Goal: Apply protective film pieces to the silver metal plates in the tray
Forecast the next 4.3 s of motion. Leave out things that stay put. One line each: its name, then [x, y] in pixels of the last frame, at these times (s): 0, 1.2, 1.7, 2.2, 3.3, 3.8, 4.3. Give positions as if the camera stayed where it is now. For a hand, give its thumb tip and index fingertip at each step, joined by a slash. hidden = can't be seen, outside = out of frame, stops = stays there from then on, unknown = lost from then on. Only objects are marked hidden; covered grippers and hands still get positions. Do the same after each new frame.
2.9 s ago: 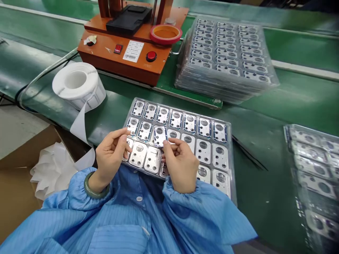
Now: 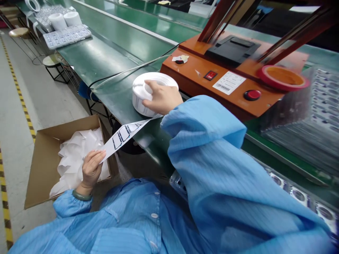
white roll of film pieces: [154, 92] [166, 90] [164, 89] [163, 89] [163, 89] [166, 89] [169, 88]
thin dark blue film piece: hidden hidden [111, 138] [101, 132] [70, 143] [96, 155] [133, 172]
left hand: [101, 160]/[105, 154] [107, 148]/[108, 140] [117, 147]/[112, 140] [100, 141]/[102, 138] [72, 155]/[65, 154] unknown
right hand: [144, 102]/[145, 83] [182, 138]/[177, 131] [197, 186]/[189, 176] [204, 197]/[199, 188] [203, 199]/[198, 191] [207, 204]/[200, 196] [225, 217]/[218, 207]

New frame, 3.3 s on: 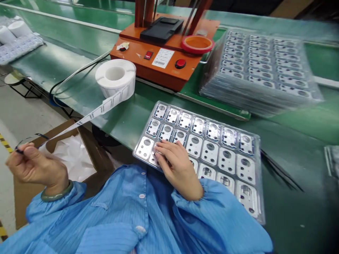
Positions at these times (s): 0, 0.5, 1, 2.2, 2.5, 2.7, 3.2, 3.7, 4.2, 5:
thin dark blue film piece: [29, 141] [50, 142] [77, 143] [189, 160] [200, 156] [220, 155] [208, 158] [204, 149] [201, 147] [199, 147]
right hand: [159, 155]/[154, 151] [161, 158]/[156, 154] [167, 160]/[161, 154] [195, 169]/[191, 173] [211, 170]/[208, 173] [222, 167]/[218, 172] [217, 167]/[216, 174] [214, 151]/[210, 156] [207, 152]/[205, 158] [205, 153]/[202, 158]

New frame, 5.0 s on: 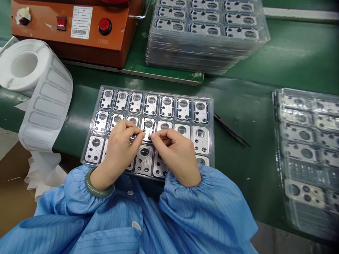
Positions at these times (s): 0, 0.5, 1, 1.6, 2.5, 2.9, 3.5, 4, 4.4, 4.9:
silver metal plate: [148, 129] [148, 129] [148, 129] [148, 129] [148, 129] [153, 129] [153, 131] [151, 133] [148, 136] [142, 139]
thin dark blue film piece: [148, 130] [148, 129] [148, 130] [148, 130] [147, 129] [153, 129] [154, 129] [151, 132] [148, 136] [142, 140]
left hand: [141, 133]/[142, 134] [142, 133]/[142, 134] [141, 134]/[142, 133] [140, 135]/[142, 133] [139, 135]/[141, 134] [141, 135]/[144, 133] [142, 133]/[146, 124] [143, 134]/[144, 132] [140, 135]/[142, 137] [136, 137]/[138, 139]
right hand: [154, 135]/[153, 141] [154, 135]/[153, 140] [155, 135]/[152, 139] [155, 136]/[152, 140] [152, 138]/[153, 140] [156, 140]/[159, 140] [156, 142]/[158, 142] [154, 144]/[156, 144] [151, 148]/[151, 149] [146, 152]/[148, 153]

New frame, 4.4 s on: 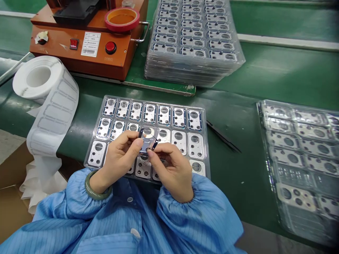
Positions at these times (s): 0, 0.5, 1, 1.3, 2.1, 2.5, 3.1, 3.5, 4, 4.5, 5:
silver metal plate: [148, 141] [142, 144] [139, 145] [139, 146] [138, 148] [138, 148] [136, 148] [143, 158] [144, 165] stops
thin dark blue film piece: [148, 140] [142, 144] [139, 145] [139, 146] [138, 148] [138, 148] [136, 148] [143, 158] [144, 165] stops
left hand: [141, 140]/[142, 141] [137, 141]/[139, 143] [133, 140]/[140, 141] [132, 139]/[136, 138] [130, 140]/[133, 142] [129, 138]/[133, 141] [126, 136]/[131, 140] [139, 144]/[140, 151] [144, 148]/[142, 158] stops
right hand: [151, 152]/[151, 152] [146, 155]/[148, 156] [144, 156]/[146, 158] [143, 157]/[144, 159] [145, 159]/[145, 160] [150, 160]/[145, 157] [144, 156]/[143, 164] [151, 154]/[150, 161] [153, 152]/[149, 162] [151, 151]/[149, 163] [149, 154]/[149, 163]

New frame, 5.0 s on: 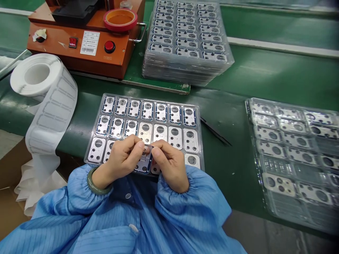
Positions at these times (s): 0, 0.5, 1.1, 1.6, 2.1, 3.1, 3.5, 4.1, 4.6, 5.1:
silver metal plate: [144, 159] [140, 156] [139, 158] [141, 158] [140, 156] [131, 143] [135, 144] [147, 131] stops
thin dark blue film piece: [144, 159] [140, 156] [139, 158] [141, 158] [140, 156] [131, 143] [135, 144] [147, 131] stops
left hand: [142, 143]/[142, 152] [139, 145]/[137, 147] [129, 150]/[134, 149] [132, 145]/[132, 148] [132, 146]/[129, 149] [120, 136]/[118, 141] [124, 136]/[124, 140] [125, 142]/[128, 140] [100, 167]/[102, 170] [41, 166]/[44, 176]
right hand: [149, 147]/[148, 156] [141, 152]/[145, 160] [139, 154]/[144, 162] [141, 152]/[149, 161] [146, 147]/[146, 153] [141, 153]/[141, 153] [142, 148]/[142, 144] [147, 136]/[149, 135] [145, 135]/[148, 135] [128, 143]/[132, 139]

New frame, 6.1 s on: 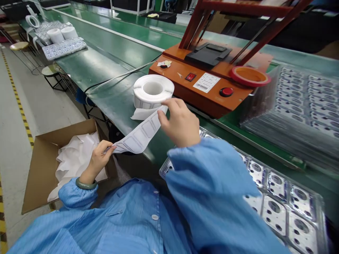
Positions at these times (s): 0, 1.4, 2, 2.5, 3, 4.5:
white roll of film pieces: [153, 92] [155, 93] [156, 93] [157, 93] [157, 93] [161, 95]
thin dark blue film piece: hidden [104, 148] [116, 148] [116, 149] [109, 153] [161, 211]
left hand: [114, 146]/[114, 148] [105, 157]/[106, 155] [112, 153]/[114, 155] [116, 155]/[113, 156] [110, 155]/[108, 156] [156, 223]/[181, 176]
right hand: [161, 117]/[162, 109] [110, 154]/[112, 162] [116, 157]/[116, 164] [117, 159]/[118, 166] [122, 157]/[121, 163] unknown

